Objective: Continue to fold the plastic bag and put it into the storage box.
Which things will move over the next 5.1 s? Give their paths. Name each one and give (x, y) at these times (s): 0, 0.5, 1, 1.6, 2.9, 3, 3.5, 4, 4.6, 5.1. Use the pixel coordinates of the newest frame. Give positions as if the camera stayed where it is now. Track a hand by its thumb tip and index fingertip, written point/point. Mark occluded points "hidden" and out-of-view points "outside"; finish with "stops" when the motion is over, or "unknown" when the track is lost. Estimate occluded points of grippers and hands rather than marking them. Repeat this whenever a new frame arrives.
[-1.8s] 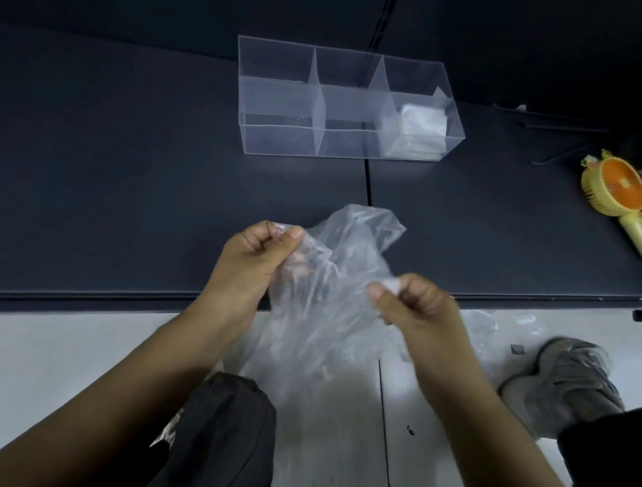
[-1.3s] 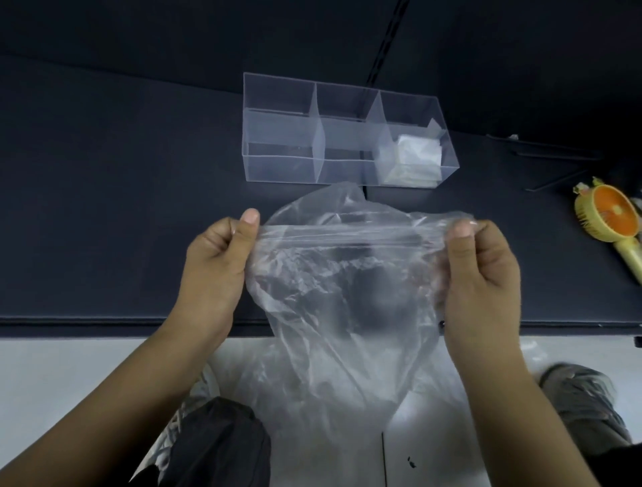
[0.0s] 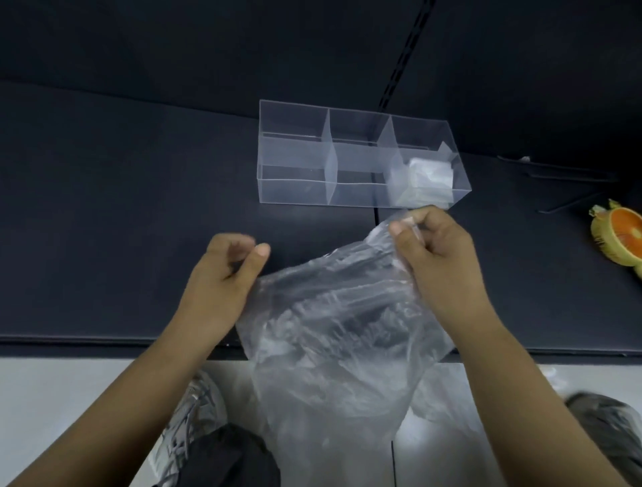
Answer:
clear plastic bag: (336, 336) (302, 314) (266, 296) (292, 275) (288, 268) (289, 269) (295, 274) (294, 279) (318, 288) (316, 285)
left hand: (267, 245)/(260, 245) (278, 212)/(283, 228) (230, 209)/(233, 226) (234, 205)/(235, 211) (197, 287)/(204, 289) (198, 288)/(204, 290) (211, 306)/(214, 316) (211, 313)/(215, 314) (225, 288)/(215, 288) (285, 273)/(265, 226)
right hand: (391, 220)/(397, 237) (360, 246)/(365, 244) (353, 257)/(348, 258) (433, 226)/(436, 222) (431, 323)/(424, 353) (432, 362)/(428, 364) (435, 301)/(441, 336) (433, 314)/(415, 313) (442, 310)/(456, 290) (350, 282)/(374, 247)

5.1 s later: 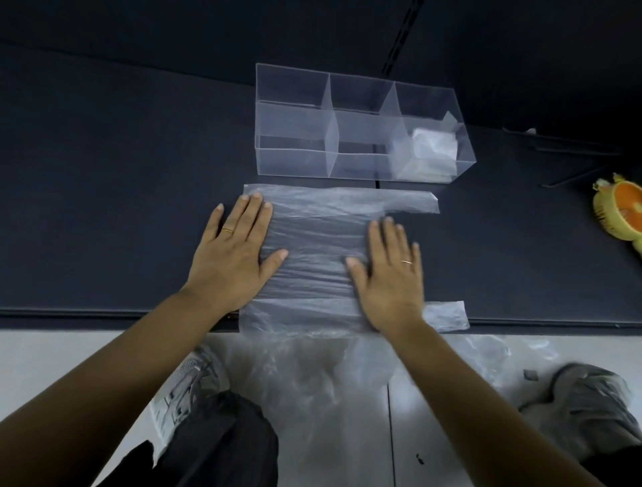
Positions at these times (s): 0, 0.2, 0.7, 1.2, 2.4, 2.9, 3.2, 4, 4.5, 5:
clear plastic bag: (316, 259) (320, 261) (319, 259) (314, 260) (303, 231) (308, 232) (317, 231) (305, 233) (308, 226) (309, 223)
left hand: (285, 246)/(264, 199) (291, 247)/(266, 190) (280, 233)/(258, 182) (264, 356)/(275, 289) (232, 194)/(226, 209) (280, 235)/(264, 191) (280, 240)/(263, 193) (303, 291)/(299, 234) (291, 258)/(297, 240) (270, 243)/(276, 239)
right hand: (351, 256)/(375, 221) (383, 239)/(414, 212) (388, 216)/(414, 189) (321, 332)/(340, 261) (420, 207)/(423, 221) (422, 199)/(426, 219) (274, 227)/(273, 197) (363, 272)/(363, 268) (369, 254)/(370, 251) (351, 242)/(342, 239)

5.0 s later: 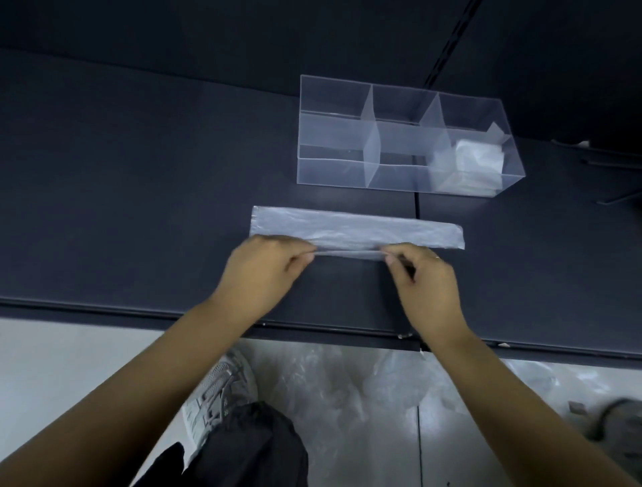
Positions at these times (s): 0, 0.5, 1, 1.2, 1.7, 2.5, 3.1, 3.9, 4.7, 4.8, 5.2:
clear plastic bag: (346, 233) (341, 228) (349, 229) (360, 229) (353, 230) (383, 279) (364, 261) (355, 252) (346, 242) stops
left hand: (308, 252)/(313, 249) (252, 208)/(254, 204) (332, 269)/(318, 220) (329, 268)/(317, 218) (334, 267)/(314, 230) (462, 375)/(463, 301) (359, 232)/(374, 235) (372, 315)/(375, 276) (317, 216)/(327, 216) (314, 211)/(317, 200) (349, 257)/(341, 209)
right hand: (389, 254)/(380, 251) (399, 220)/(395, 238) (399, 218)/(403, 209) (312, 240)/(318, 206) (448, 232)/(455, 215) (468, 348)/(464, 330) (393, 271)/(390, 272) (397, 275)/(396, 271) (365, 243)/(367, 244) (364, 242)/(368, 243) (354, 242)/(369, 240)

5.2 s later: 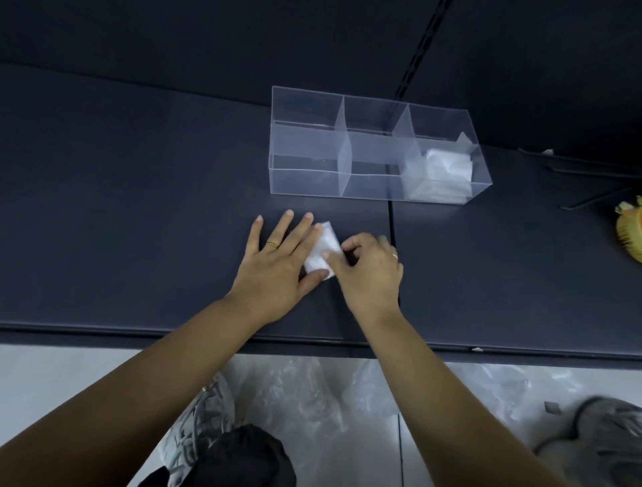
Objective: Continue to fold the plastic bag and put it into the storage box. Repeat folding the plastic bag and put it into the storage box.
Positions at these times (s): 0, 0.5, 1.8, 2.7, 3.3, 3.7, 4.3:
clear plastic bag: (321, 250) (319, 248) (447, 166) stops
clear plastic bag: (369, 390) (369, 390) (369, 390) (369, 390) (357, 361) (352, 289) (327, 277)
left hand: (323, 266)/(315, 218) (330, 272)/(298, 207) (330, 279)/(337, 274) (339, 322)/(329, 277) (337, 306)/(360, 286) (309, 276)/(305, 284) (299, 259)/(299, 276)
right hand: (328, 251)/(343, 248) (343, 253)/(346, 259) (468, 169)/(480, 169) (465, 283)/(450, 288) (424, 324)/(408, 342) (439, 233)/(425, 238) (345, 279)/(366, 246)

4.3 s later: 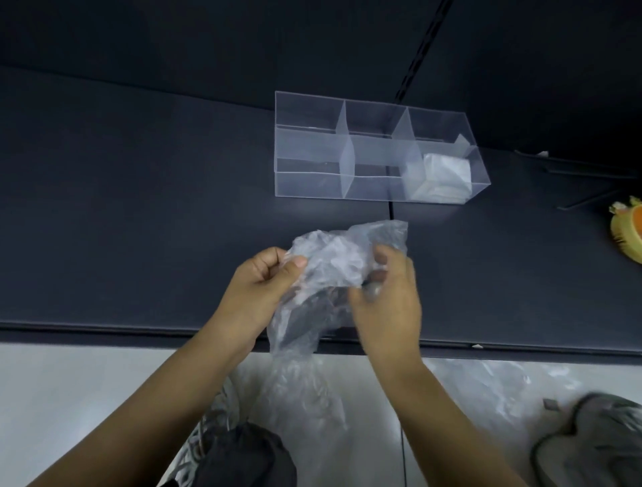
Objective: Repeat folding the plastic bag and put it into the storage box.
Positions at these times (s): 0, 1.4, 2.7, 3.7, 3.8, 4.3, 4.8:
clear plastic bag: (331, 276) (340, 297) (331, 294) (290, 293) (288, 293) (292, 295) (294, 293)
left hand: (305, 258)/(304, 275) (327, 209)/(316, 238) (329, 202)/(331, 211) (221, 210)/(224, 215) stops
right hand: (348, 278)/(369, 246) (339, 235)/(330, 229) (361, 215)/(354, 228) (424, 219)/(426, 236) (437, 215)/(436, 234) (411, 237)/(410, 234) (436, 211)/(437, 218)

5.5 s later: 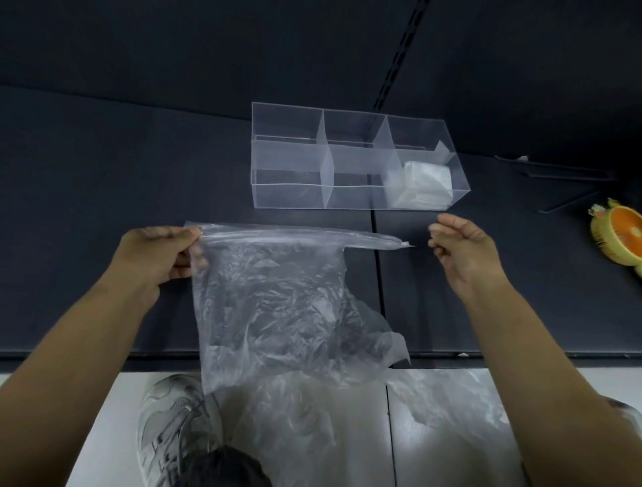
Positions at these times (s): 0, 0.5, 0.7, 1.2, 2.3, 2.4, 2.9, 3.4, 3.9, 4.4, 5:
clear plastic bag: (281, 304) (285, 307) (292, 304) (306, 305) (304, 292) (308, 286) (320, 279) (328, 282) (338, 284) (333, 287) (346, 289)
left hand: (199, 229)/(201, 237) (202, 232)/(202, 237) (206, 234)/(208, 241) (215, 242)/(218, 251) (248, 336)/(251, 339) (240, 319)/(239, 328) (277, 332)/(272, 348) (243, 313)/(248, 323) (276, 345)/(302, 317) (267, 280)/(267, 249) (285, 262)/(277, 227)
right hand: (431, 233)/(437, 218) (394, 244)/(397, 264) (410, 228)/(412, 238) (426, 218)/(430, 223) (420, 317)/(411, 319) (440, 313)/(429, 323) (451, 309)/(449, 326) (457, 312)/(458, 324) (469, 316)/(470, 333) (318, 289)/(315, 256) (319, 278)/(335, 242)

